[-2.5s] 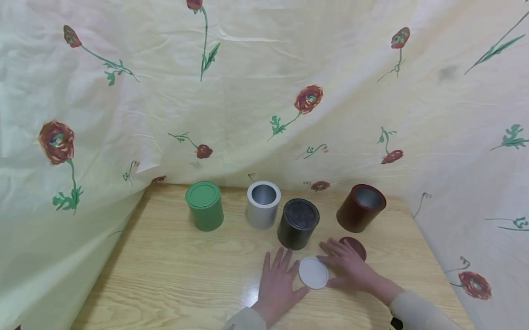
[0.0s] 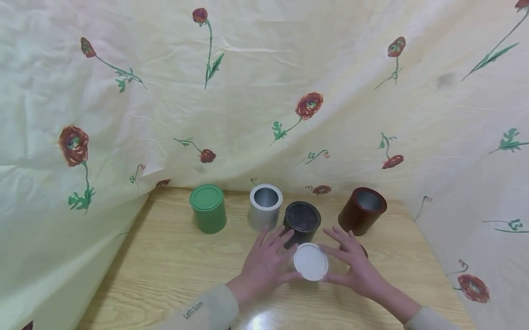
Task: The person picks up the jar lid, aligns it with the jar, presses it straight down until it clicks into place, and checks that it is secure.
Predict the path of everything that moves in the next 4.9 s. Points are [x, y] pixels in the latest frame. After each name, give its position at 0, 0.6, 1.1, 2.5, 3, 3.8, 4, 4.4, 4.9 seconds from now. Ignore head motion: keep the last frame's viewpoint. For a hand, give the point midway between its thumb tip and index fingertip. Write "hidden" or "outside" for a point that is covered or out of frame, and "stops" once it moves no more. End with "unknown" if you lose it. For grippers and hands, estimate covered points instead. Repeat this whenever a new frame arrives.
white round lid: [311, 262] [305, 249] [293, 233] [274, 201] [271, 197] [269, 194] stops
left hand: [309, 261] [301, 248] [290, 234] [272, 201] [270, 197] [268, 195] unknown
right hand: [327, 263] [323, 250] [310, 234] [293, 202] [290, 198] [287, 196] stops

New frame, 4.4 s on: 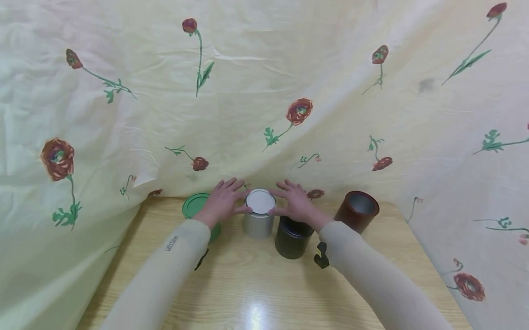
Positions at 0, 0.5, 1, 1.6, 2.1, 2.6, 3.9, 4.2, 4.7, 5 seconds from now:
left hand: [260, 200] [260, 201] [262, 204] [262, 203] [262, 203] [263, 203] [263, 203] [263, 201] [287, 209] [305, 219]
right hand: [278, 202] [277, 203] [277, 203] [276, 202] [275, 202] [274, 202] [275, 202] [282, 202] [312, 213] [335, 226]

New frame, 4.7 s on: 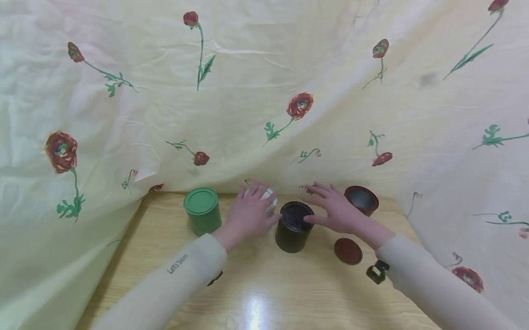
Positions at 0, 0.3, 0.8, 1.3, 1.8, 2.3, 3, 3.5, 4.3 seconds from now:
left hand: [287, 204] [305, 214] [336, 230] [357, 251] [357, 256] [352, 253] [351, 251] stops
right hand: [312, 208] [335, 221] [361, 240] [374, 248] [377, 252] [375, 253] [371, 257] [368, 255] [366, 256]

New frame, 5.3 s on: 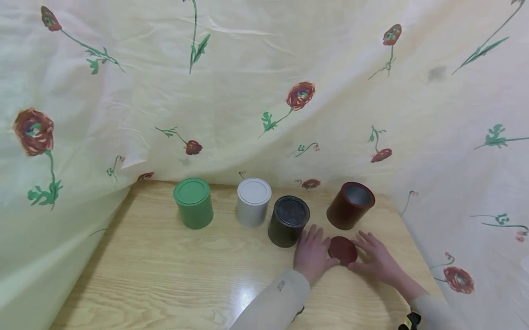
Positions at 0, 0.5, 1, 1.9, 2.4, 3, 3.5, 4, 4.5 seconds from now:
dark red round lid: [342, 250] [351, 243] [359, 236] [366, 217] [366, 209] [365, 202] [364, 198] [361, 198] [360, 195]
left hand: [344, 250] [353, 242] [359, 235] [365, 215] [365, 207] [365, 200] [364, 196] [361, 196] [358, 192]
right hand: [360, 255] [369, 248] [377, 240] [385, 221] [385, 212] [384, 207] [382, 203] [379, 203] [376, 199]

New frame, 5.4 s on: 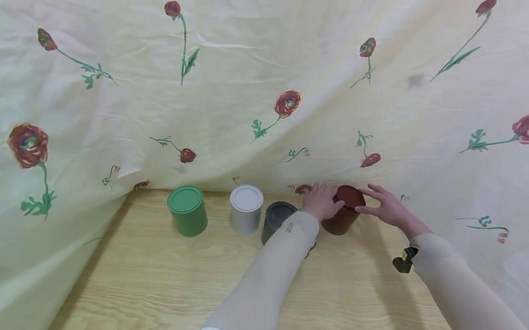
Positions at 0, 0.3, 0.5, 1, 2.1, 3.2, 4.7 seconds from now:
left hand: [349, 194] [349, 195] [349, 194] [350, 195] [352, 198] [351, 199] [307, 186]
right hand: [367, 200] [366, 201] [367, 201] [366, 200] [365, 201] [362, 202] [352, 197]

